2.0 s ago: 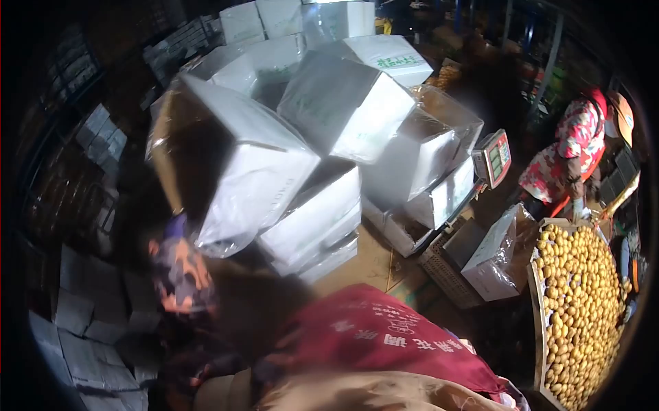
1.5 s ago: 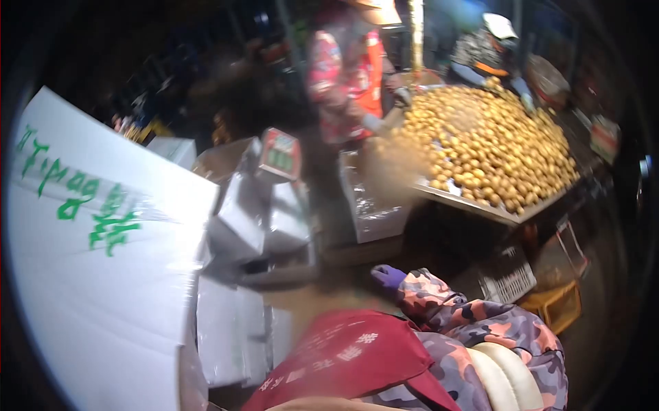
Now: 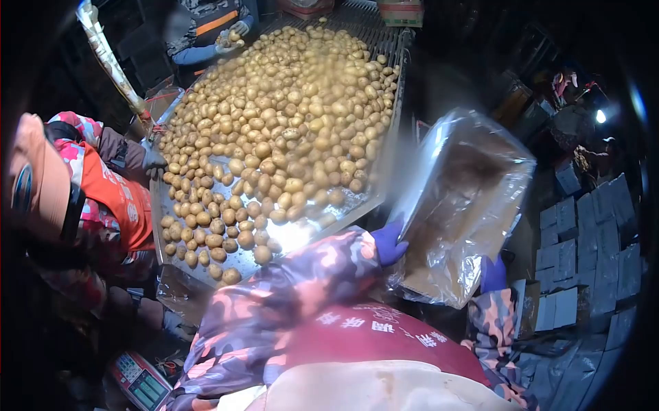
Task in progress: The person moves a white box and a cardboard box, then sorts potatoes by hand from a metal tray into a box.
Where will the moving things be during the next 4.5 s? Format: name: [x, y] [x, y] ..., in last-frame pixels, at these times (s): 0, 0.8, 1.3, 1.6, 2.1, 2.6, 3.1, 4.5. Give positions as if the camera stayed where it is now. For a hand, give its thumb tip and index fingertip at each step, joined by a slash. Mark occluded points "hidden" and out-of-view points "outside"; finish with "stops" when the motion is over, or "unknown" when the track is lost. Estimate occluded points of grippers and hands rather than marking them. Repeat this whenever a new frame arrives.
white cardboard box with plastic liner: [461, 208] [414, 204] [412, 181] [416, 169] stops
left hand: [404, 245]/[402, 212] [299, 238]/[293, 219] [283, 240]/[284, 227] [258, 256]/[257, 240] [253, 245]/[247, 222] [257, 184]/[253, 162] [265, 263]/[256, 241] [265, 266]/[260, 242]
right hand: [482, 257]/[483, 247] [445, 219]/[450, 214] [370, 218]/[383, 210] [369, 207]/[374, 187] [295, 154]/[292, 142] [307, 165]/[309, 161] [326, 198]/[321, 180] [298, 206]/[294, 200]

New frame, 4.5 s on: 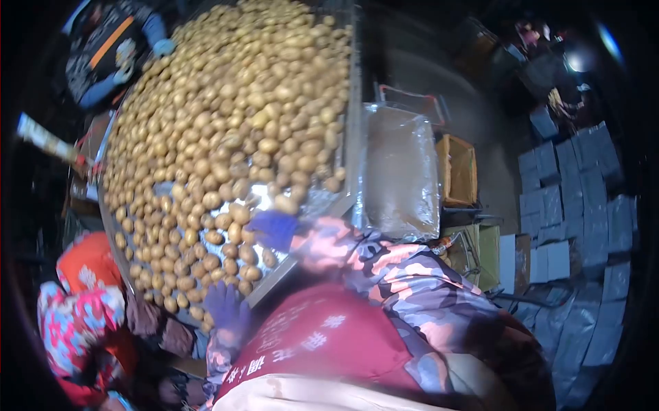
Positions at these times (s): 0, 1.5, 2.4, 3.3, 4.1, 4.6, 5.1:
left hand: [243, 305]/[230, 286] [270, 221]/[261, 196] [261, 282]/[245, 261] [268, 258]/[253, 232] [257, 276]/[244, 254] [244, 293]/[236, 279] [251, 296]/[244, 283]
right hand: [257, 242]/[251, 234] [353, 257]/[349, 252] [288, 238]/[273, 213] [301, 252]/[284, 241] [256, 188]/[248, 184] [255, 206]/[247, 200] [221, 225]/[211, 215]

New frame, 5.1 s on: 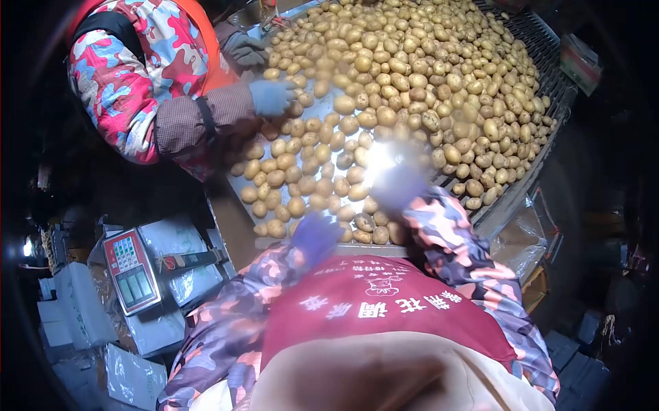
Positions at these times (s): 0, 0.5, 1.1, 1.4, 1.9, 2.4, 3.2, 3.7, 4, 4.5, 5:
oval yellow potato: hidden [446, 229] [448, 223] [498, 260] hidden hidden hidden hidden hidden hidden hidden
left hand: [329, 245]/[337, 232] [328, 197]/[320, 166] [355, 227]/[365, 203] [336, 175]/[329, 146] [349, 223]/[357, 202] [374, 162]/[366, 152] [386, 196]/[402, 199] [393, 198]/[404, 205] [392, 183]/[402, 182] [289, 220]/[270, 194] [294, 222]/[274, 194]
right hand: [372, 175]/[370, 158] [453, 229]/[449, 212] [435, 236]/[444, 209] [491, 256]/[497, 249] [387, 196]/[382, 183] [416, 195]/[415, 183] [383, 215]/[386, 189] [399, 209]/[394, 198] [424, 201]/[425, 192] [429, 208]/[443, 183] [366, 179]/[386, 148]

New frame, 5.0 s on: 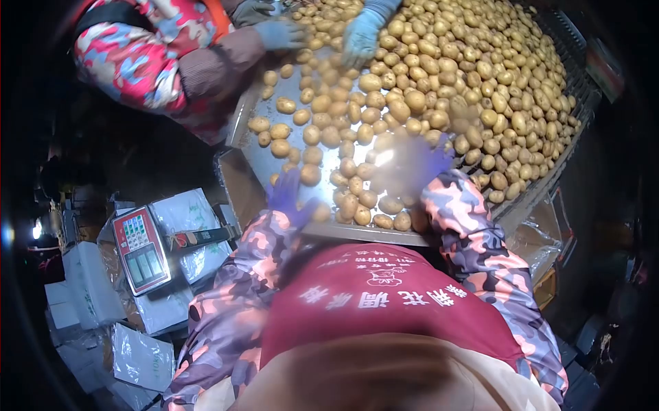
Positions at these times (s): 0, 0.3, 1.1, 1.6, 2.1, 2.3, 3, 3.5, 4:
round yellow potato: hidden hidden hidden hidden [427, 102] [434, 117] [484, 235] [526, 289] [542, 297]
left hand: [314, 203]/[294, 173] [311, 204]/[295, 173] [384, 148]/[391, 129] [410, 166]/[406, 153] [431, 111]/[429, 87] [428, 102]/[436, 111] [439, 186]/[449, 169] [421, 190]/[438, 168] [420, 189]/[437, 168]
right hand: [392, 162]/[414, 132] [412, 228]/[414, 196] [420, 204]/[431, 171] [450, 184]/[438, 191] [452, 185]/[443, 175] [455, 179]/[435, 168] [498, 226]/[493, 212] [535, 281]/[540, 277] [549, 285]/[553, 287]

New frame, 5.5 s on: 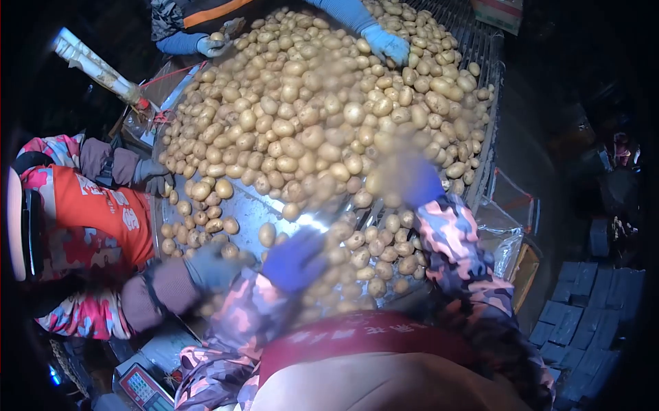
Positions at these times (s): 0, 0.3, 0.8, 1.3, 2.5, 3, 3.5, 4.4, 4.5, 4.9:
pair of yellow potatoes: hidden hidden hidden hidden [340, 199] [470, 294] hidden hidden hidden hidden
yellow potato: hidden hidden hidden hidden [431, 175] [469, 304] hidden hidden hidden hidden
left hand: [323, 264]/[323, 237] [336, 199]/[330, 172] [314, 214]/[312, 198] [313, 155]/[307, 129] [334, 196]/[349, 186] [459, 317]/[472, 296] [312, 246]/[313, 219] [284, 303]/[268, 283] [284, 303]/[269, 282] [274, 296]/[268, 277]
right hand: [396, 184]/[397, 163] [380, 198]/[381, 179] [426, 255]/[426, 227] [398, 151]/[390, 142] [425, 152]/[420, 140] [488, 281]/[465, 275] [439, 218]/[443, 199] [373, 314]/[362, 296] [374, 319]/[364, 302] [339, 249]/[324, 235]

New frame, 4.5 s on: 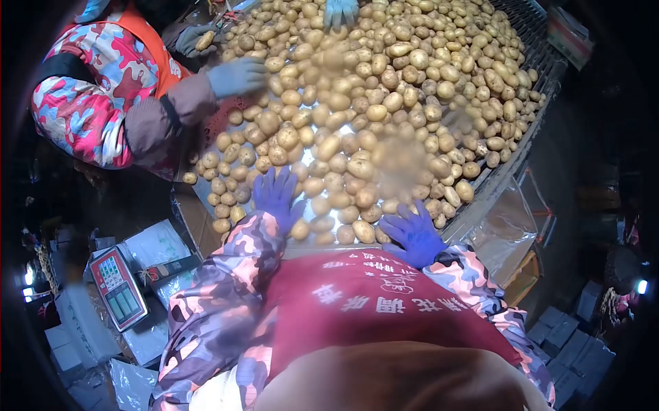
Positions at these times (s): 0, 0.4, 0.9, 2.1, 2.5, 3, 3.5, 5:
long yellow potato: hidden hidden hidden [447, 248] [449, 271] hidden hidden hidden
blemished yellow potato: hidden hidden hidden hidden hidden [336, 195] [335, 212] [346, 220]
left hand: [300, 205]/[294, 176] [292, 195]/[295, 171] [281, 241]/[281, 222] [311, 224]/[325, 200] [317, 217]/[333, 200] [324, 196]/[336, 186] [334, 204]/[349, 209] [345, 221]/[349, 214]
right hand: [388, 245]/[384, 224] [375, 165]/[364, 148] [339, 158]/[334, 142] [448, 229]/[450, 221] [453, 262]/[455, 256] [504, 249]/[502, 247] [329, 229]/[336, 194] [349, 216]/[336, 214]

